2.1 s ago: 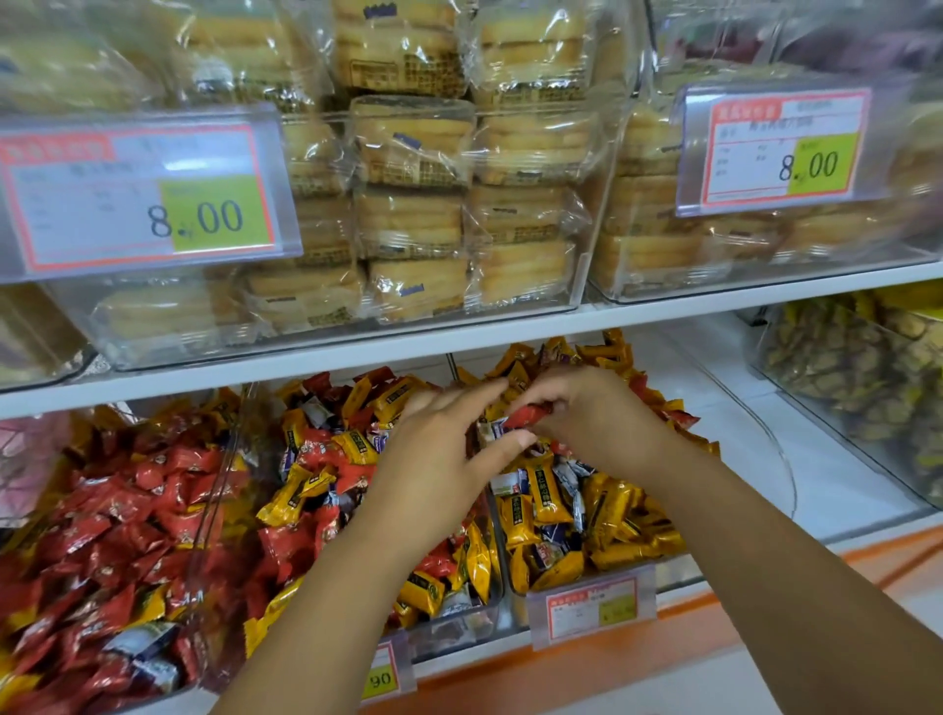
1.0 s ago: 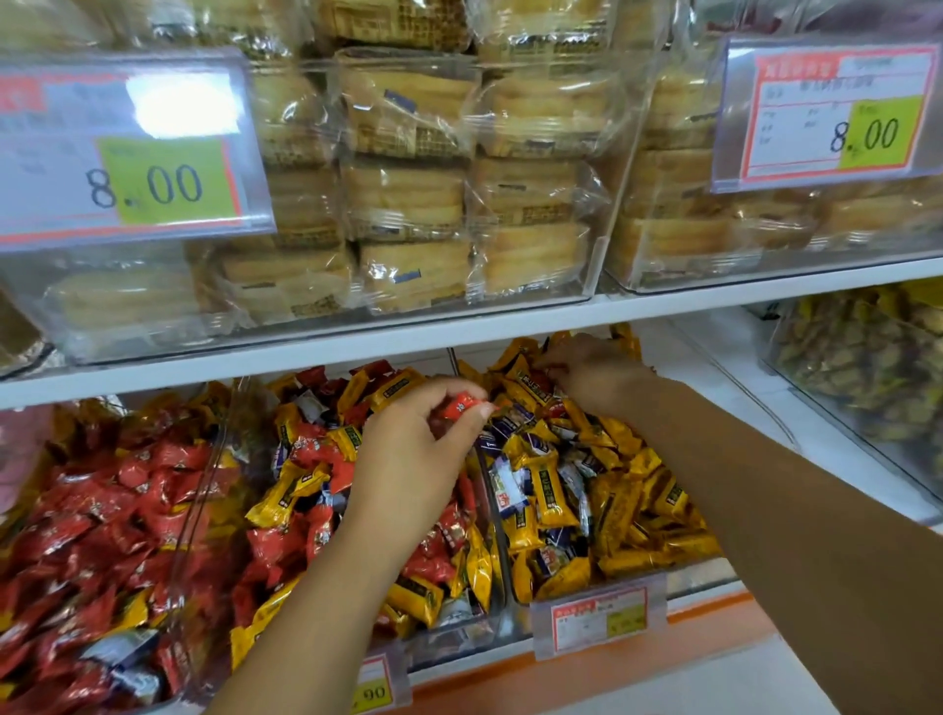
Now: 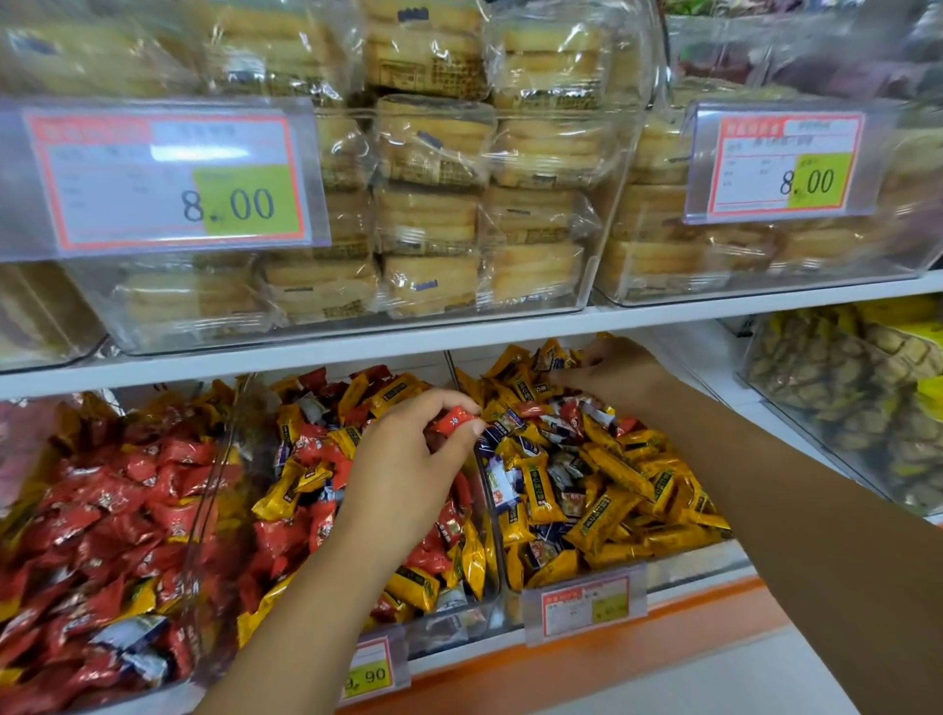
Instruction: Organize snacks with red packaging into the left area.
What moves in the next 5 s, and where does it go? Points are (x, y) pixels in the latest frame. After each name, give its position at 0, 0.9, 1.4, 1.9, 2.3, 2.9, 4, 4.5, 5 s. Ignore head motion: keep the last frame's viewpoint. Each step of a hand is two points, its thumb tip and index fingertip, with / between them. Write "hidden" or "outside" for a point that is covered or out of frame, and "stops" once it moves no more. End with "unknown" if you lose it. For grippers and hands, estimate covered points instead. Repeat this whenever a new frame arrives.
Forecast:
red wrapped candy: (454, 420) (449, 420) (440, 421) (426, 421) (407, 422) (324, 435) hidden hidden hidden
red wrapped candy: hidden (500, 409) (500, 409) (502, 392) (488, 407) (465, 376) hidden hidden hidden
left hand: (482, 421)/(486, 410) (477, 418)/(481, 405) (467, 420)/(470, 407) (454, 420)/(458, 405) (435, 419)/(439, 405) (353, 433)/(358, 413) (318, 467)/(339, 420) (546, 443)/(552, 403) (538, 443)/(549, 406)
right hand: (549, 375)/(590, 388) (537, 435)/(531, 412) (540, 433)/(532, 419) (525, 371)/(513, 373) (501, 421)/(493, 389) (475, 382)/(501, 358) (442, 453)/(408, 437) (644, 416)/(643, 384) (610, 419)/(611, 415)

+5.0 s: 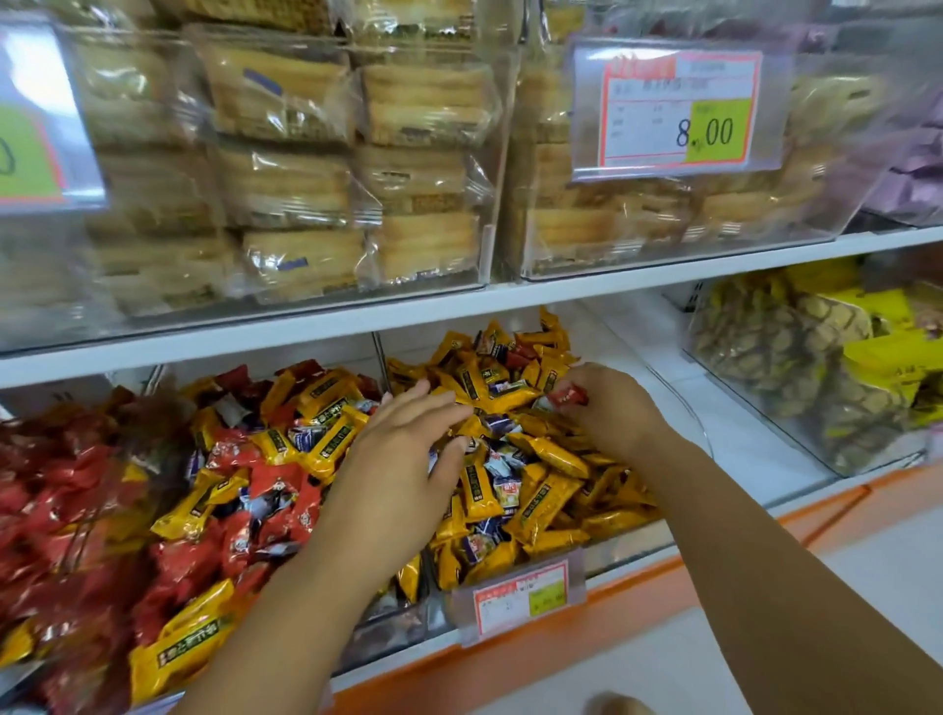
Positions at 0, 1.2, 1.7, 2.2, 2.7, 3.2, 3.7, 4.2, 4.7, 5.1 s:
bunch of red wrapped candies: (569, 395) (469, 402) (414, 392) (301, 413) outside hidden hidden hidden hidden hidden
red wrapped candy: hidden hidden (521, 355) (470, 368) (34, 443) hidden hidden hidden hidden hidden
bunch of purple and white candies: hidden hidden hidden hidden hidden hidden hidden hidden (505, 454) (513, 484)
left hand: (467, 433)/(480, 393) (491, 409)/(506, 370) (425, 386)/(444, 361) (327, 406)/(342, 375) outside outside (351, 480)/(342, 391) (446, 478)/(435, 398) (423, 516)/(417, 414) (420, 522)/(412, 412)
right hand: (553, 402)/(554, 398) (448, 442)/(455, 339) (515, 374)/(517, 350) (465, 381)/(463, 376) outside/(50, 413) outside/(14, 408) (504, 443)/(479, 410) (531, 457)/(519, 416) (491, 464)/(475, 439) (502, 502)/(482, 478)

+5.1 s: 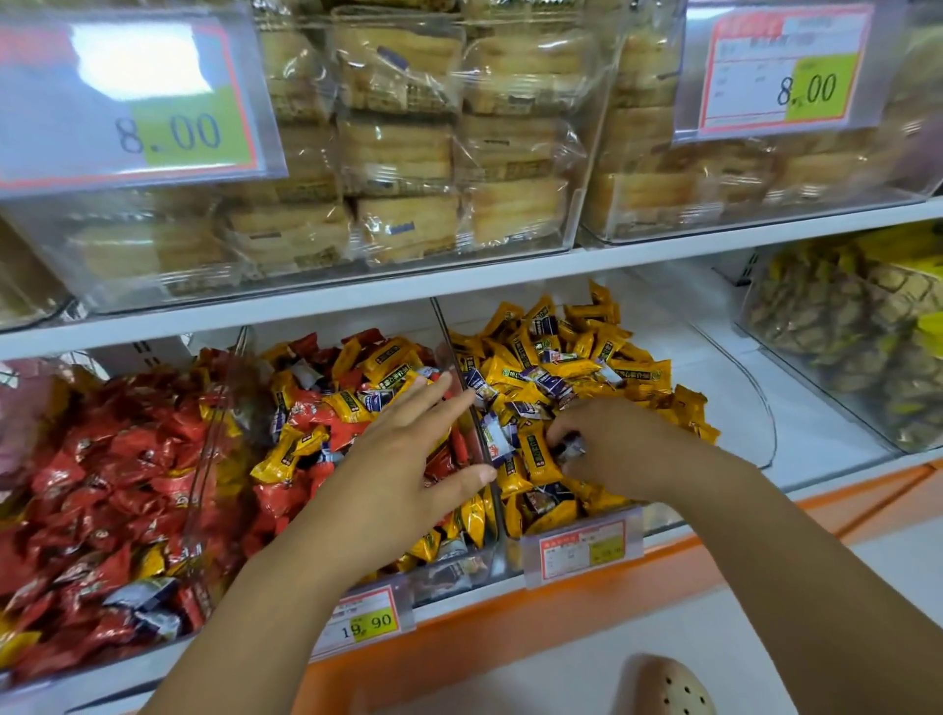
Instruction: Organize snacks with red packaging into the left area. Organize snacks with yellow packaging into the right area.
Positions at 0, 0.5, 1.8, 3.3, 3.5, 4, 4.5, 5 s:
bunch of purple and white candies: (570, 447) (562, 375) hidden hidden hidden hidden hidden hidden
purple and white candy: hidden hidden (503, 436) (512, 380) (522, 406) (481, 391) (474, 384) (491, 370)
left hand: (496, 470)/(482, 374) (423, 473)/(417, 387) (478, 461)/(470, 378) (484, 475)/(484, 387) (485, 478)/(483, 389) (476, 468)/(488, 397) (471, 469)/(485, 401) (467, 482)/(482, 415)
right hand: (560, 462)/(540, 440) (539, 376)/(528, 370) (483, 449)/(474, 422) (501, 378)/(482, 375) (496, 422)/(485, 411) (473, 387)/(462, 373) (472, 399)/(464, 364) (469, 377)/(462, 368)

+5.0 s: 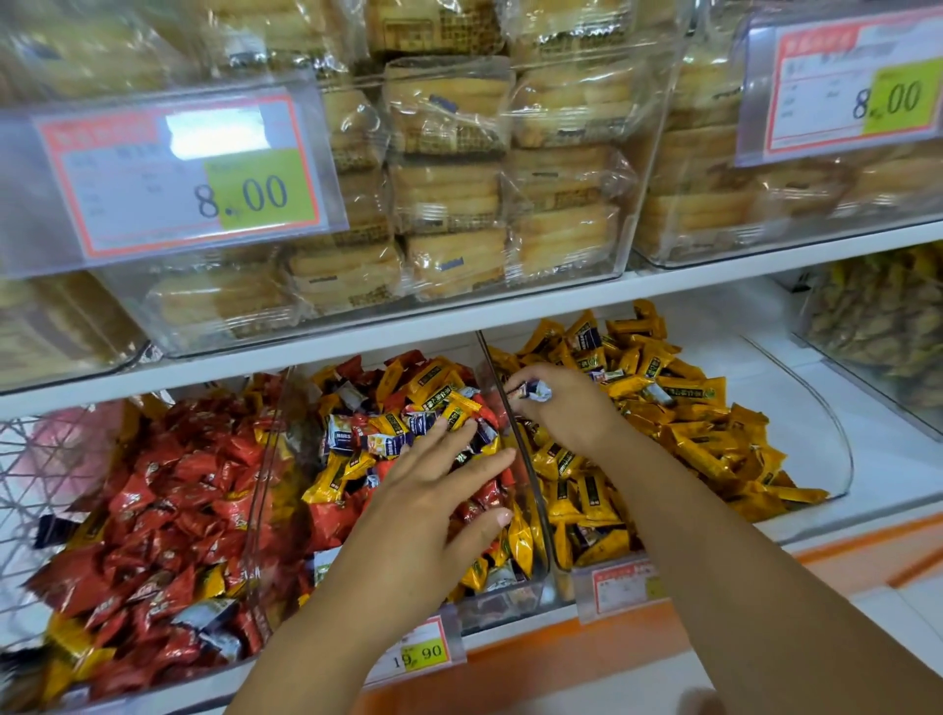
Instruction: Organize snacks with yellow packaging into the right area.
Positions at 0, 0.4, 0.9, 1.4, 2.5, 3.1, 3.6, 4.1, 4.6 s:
purple and white candy: (533, 391) (478, 344) hidden hidden hidden hidden hidden hidden hidden
purple and white candy: hidden hidden (605, 381) (605, 381) (610, 402) (608, 400) (545, 352) hidden hidden
left hand: (516, 512)/(529, 441) (541, 528)/(541, 439) (563, 513)/(548, 408) (574, 506)/(543, 394) (573, 502)/(540, 391) (569, 514)/(541, 399) (529, 522)/(507, 412) (517, 518)/(505, 410) (576, 502)/(546, 394)
right hand: (512, 398)/(504, 389) (443, 350)/(446, 343) (629, 386)/(612, 377) (638, 371)/(628, 377) (602, 406)/(594, 405) (601, 406)/(583, 399) (520, 355)/(510, 329) (591, 347)/(554, 330) (630, 395)/(610, 364)

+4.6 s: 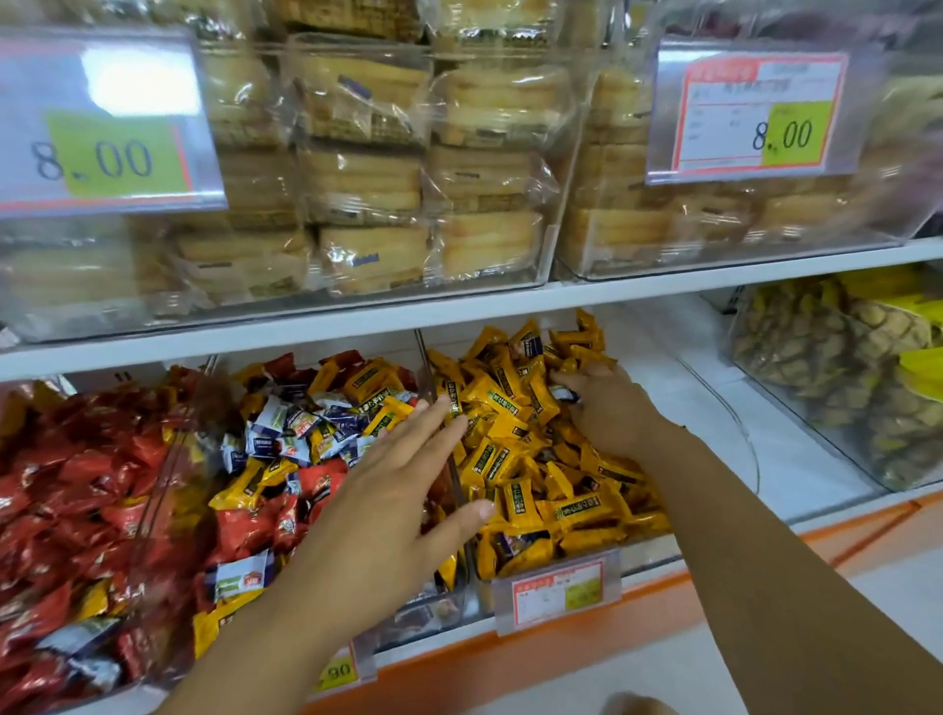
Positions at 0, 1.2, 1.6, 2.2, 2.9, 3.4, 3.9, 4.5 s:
purple and white candy: (563, 392) (593, 413) (509, 353) hidden hidden hidden hidden hidden
purple and white candy: hidden hidden hidden (473, 409) (474, 412) (526, 364) (525, 379) (541, 391)
left hand: (494, 512)/(475, 401) (495, 509)/(475, 402) (487, 511)/(470, 401) (453, 530)/(444, 417) (483, 520)/(462, 402) (478, 528)/(465, 406) stops
right hand: (567, 405)/(550, 374) (598, 438)/(590, 412) (509, 370)/(511, 348) (476, 416)/(460, 399) (479, 408)/(462, 390) (534, 368)/(521, 340) (525, 388)/(505, 359) (542, 405)/(524, 372)

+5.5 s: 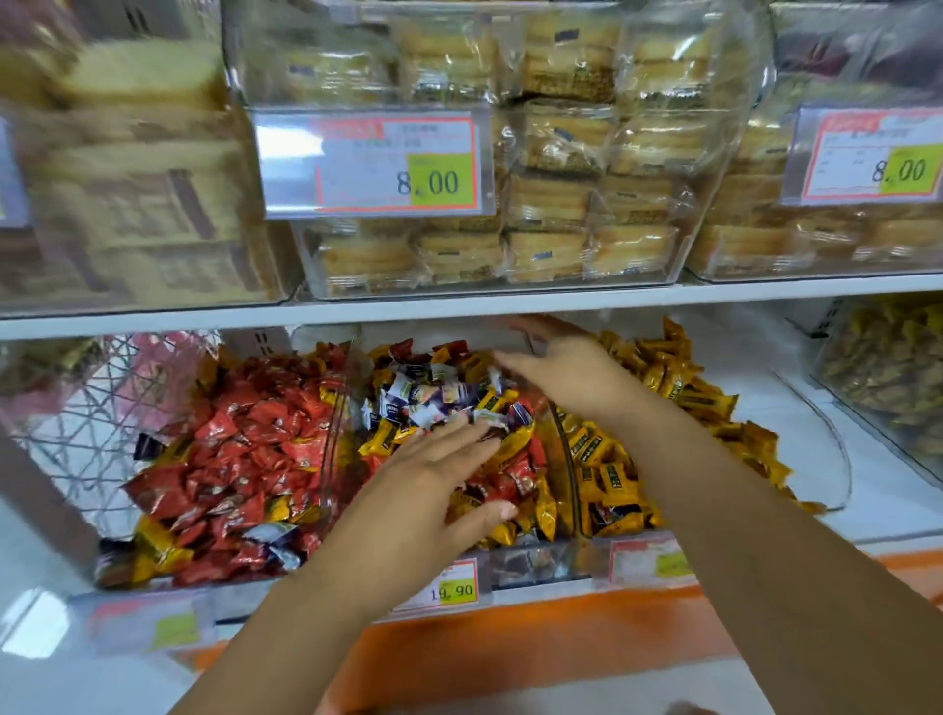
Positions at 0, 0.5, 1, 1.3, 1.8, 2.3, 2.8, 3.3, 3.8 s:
purple and white candy: hidden hidden (662, 419) (660, 415) (656, 408) (653, 400) (616, 401) (565, 390) (405, 396)
left hand: (517, 507)/(511, 418) (599, 493)/(580, 392) (600, 487)/(592, 403) (596, 485)/(585, 395) (600, 484)/(591, 401) (601, 468)/(583, 386) (599, 421)/(606, 371) (545, 398)/(562, 384) (417, 401)/(421, 362)
right hand: (496, 347)/(490, 317) (585, 501)/(572, 434) (662, 394)/(664, 359) (634, 429)/(625, 399) (603, 445)/(611, 417) (624, 424)/(626, 403) (589, 434)/(583, 407) (610, 448)/(598, 424) (521, 394)/(523, 348)

